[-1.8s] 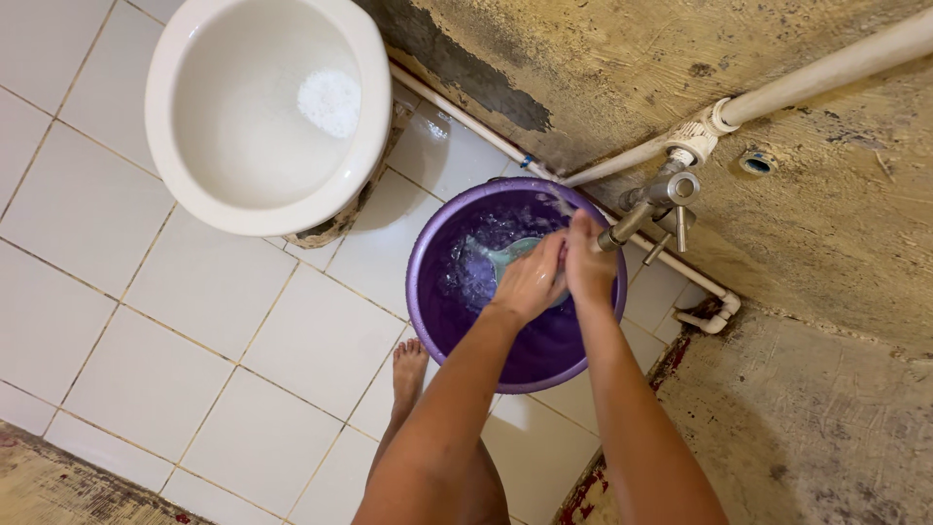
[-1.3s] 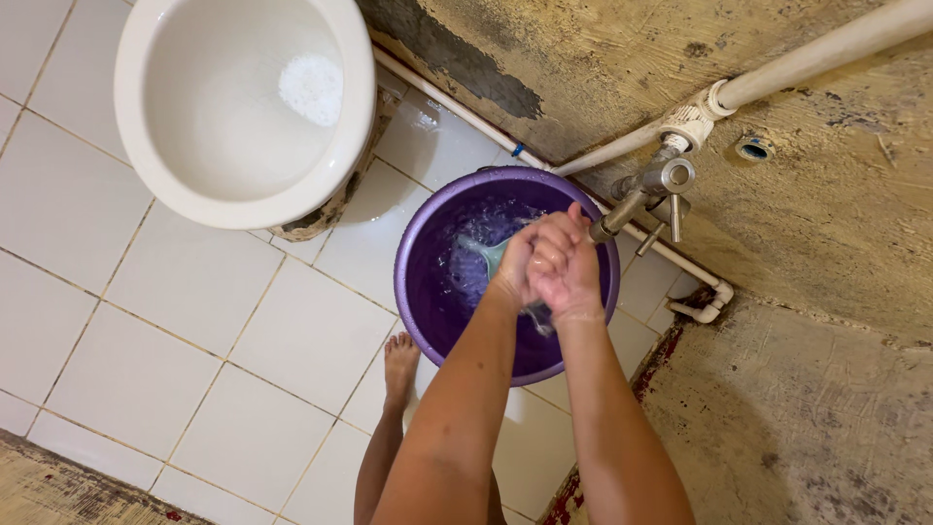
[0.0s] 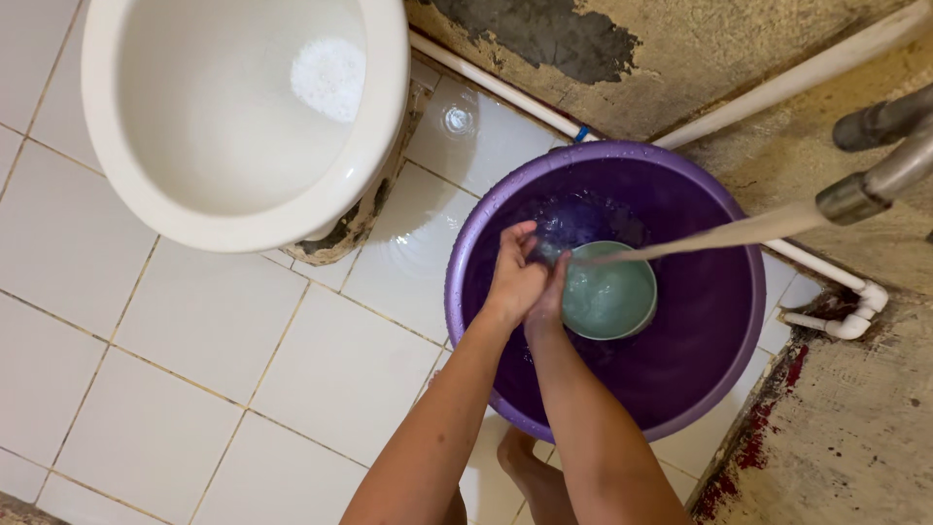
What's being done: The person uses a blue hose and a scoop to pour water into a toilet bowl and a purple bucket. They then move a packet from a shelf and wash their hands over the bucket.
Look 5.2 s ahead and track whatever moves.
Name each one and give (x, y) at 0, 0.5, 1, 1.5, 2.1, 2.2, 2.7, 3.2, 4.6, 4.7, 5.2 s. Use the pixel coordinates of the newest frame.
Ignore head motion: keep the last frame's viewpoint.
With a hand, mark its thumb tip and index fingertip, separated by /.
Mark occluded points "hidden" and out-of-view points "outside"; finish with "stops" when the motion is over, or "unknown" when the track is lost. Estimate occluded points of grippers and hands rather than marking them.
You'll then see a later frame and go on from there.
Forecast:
pale green plastic water scoop: (606, 290) (579, 292) (529, 280) outside outside outside (311, 198) (570, 271) hidden hidden hidden
left hand: (546, 258)/(533, 225) (522, 260)/(518, 230) (455, 259)/(458, 235) (330, 303)/(345, 288) (307, 299)/(321, 286) (313, 302)/(325, 291) (381, 299)/(397, 288) (427, 261)/(435, 239) (374, 288)/(358, 273) (349, 284)/(338, 271) (315, 284)/(312, 276)
right hand: (568, 257)/(534, 246) (545, 319)/(545, 331) (556, 317)/(544, 341) (459, 345)/(443, 356) (362, 315)/(378, 316) (355, 322)/(375, 316) (449, 327)/(495, 298) (547, 326)/(571, 323) (459, 314)/(448, 321) (419, 306)/(412, 307) (357, 272)/(371, 265)

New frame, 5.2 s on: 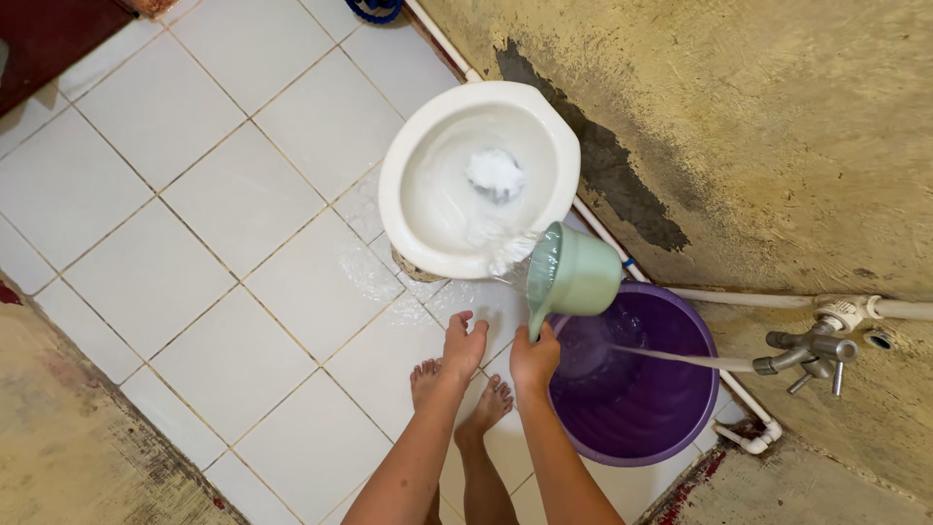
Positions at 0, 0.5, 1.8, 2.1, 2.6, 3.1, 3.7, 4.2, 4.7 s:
pale green plastic water scoop: (574, 274) (634, 334) (678, 360) (649, 352) (504, 277) (490, 168) (623, 286) (635, 373) (592, 347)
left hand: (483, 323)/(467, 315) (527, 323)/(518, 315) (532, 340)/(531, 332) (521, 333)/(520, 323) (455, 336)/(456, 326) (461, 323)/(461, 313) (517, 316)/(518, 306) (537, 313)/(537, 306) (524, 315)/(524, 308)
right hand: (523, 326)/(526, 324) (573, 368)/(599, 364) (675, 411)/(645, 407) (664, 411)/(629, 419) (554, 306)/(534, 331) (535, 231)/(506, 254) (613, 336)/(591, 332) (589, 399)/(614, 403) (588, 373)/(571, 379)

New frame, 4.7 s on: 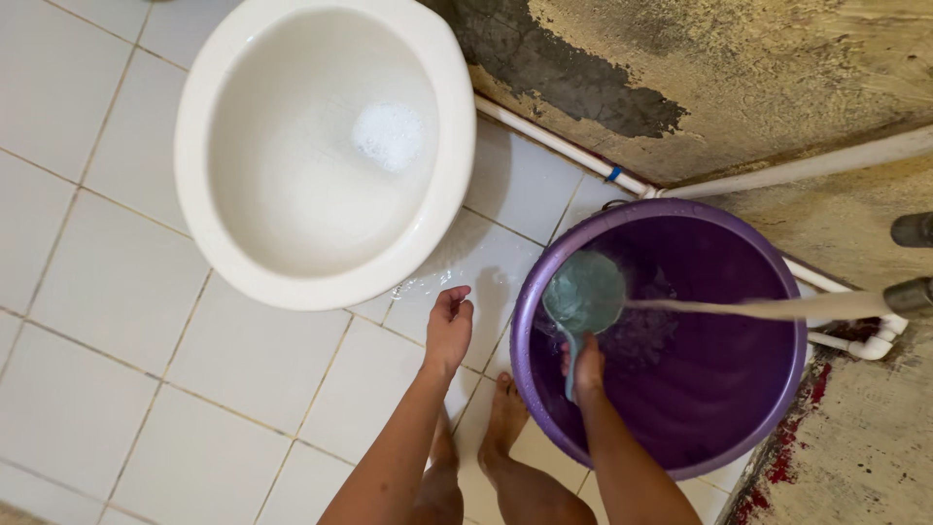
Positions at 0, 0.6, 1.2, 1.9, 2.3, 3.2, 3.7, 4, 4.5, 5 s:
pale green plastic water scoop: (585, 295) (686, 279) (482, 276) (247, 119) (450, 131) (600, 295) (653, 285) (678, 293) (475, 262) (292, 171)
left hand: (468, 301)/(469, 288) (499, 334)/(500, 318) (377, 390)/(381, 365) (344, 375)/(349, 350) (420, 357)/(426, 332) (488, 252)/(489, 238) (524, 264)/(529, 248) (552, 311)/(553, 287) (405, 352)/(407, 319) (261, 401)/(273, 358)
right hand: (588, 329)/(569, 343) (713, 380)/(672, 396) (560, 370)/(532, 414) (298, 222)/(317, 302) (543, 244)/(481, 290) (578, 311)/(574, 335) (670, 347)/(637, 360) (731, 384)/(687, 405) (547, 335)/(527, 382) (397, 207)/(417, 280)

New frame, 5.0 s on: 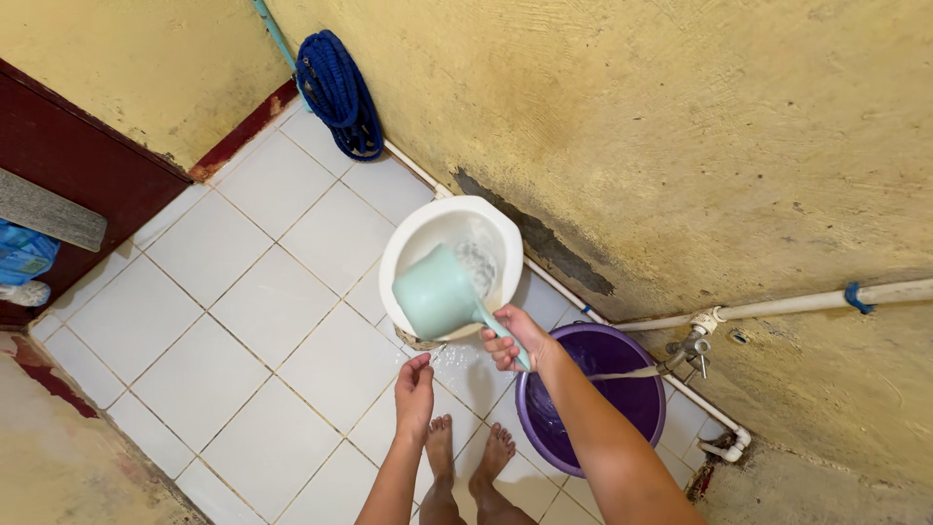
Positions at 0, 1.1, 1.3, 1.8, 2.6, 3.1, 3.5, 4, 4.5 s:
pale green plastic water scoop: (439, 293) (616, 392) (572, 389) stops
left hand: (426, 368)/(428, 357) (554, 375)/(556, 365) (554, 383)/(556, 372) (518, 392)/(518, 382) (447, 424)/(421, 375) (396, 515)/(352, 462) outside outside outside/(365, 474)
right hand: (493, 314)/(497, 333) (647, 398)/(635, 407) (680, 373)/(696, 373) (690, 335)/(663, 368) (542, 398)/(560, 377) (449, 517)/(470, 432) outside outside outside/(457, 466)

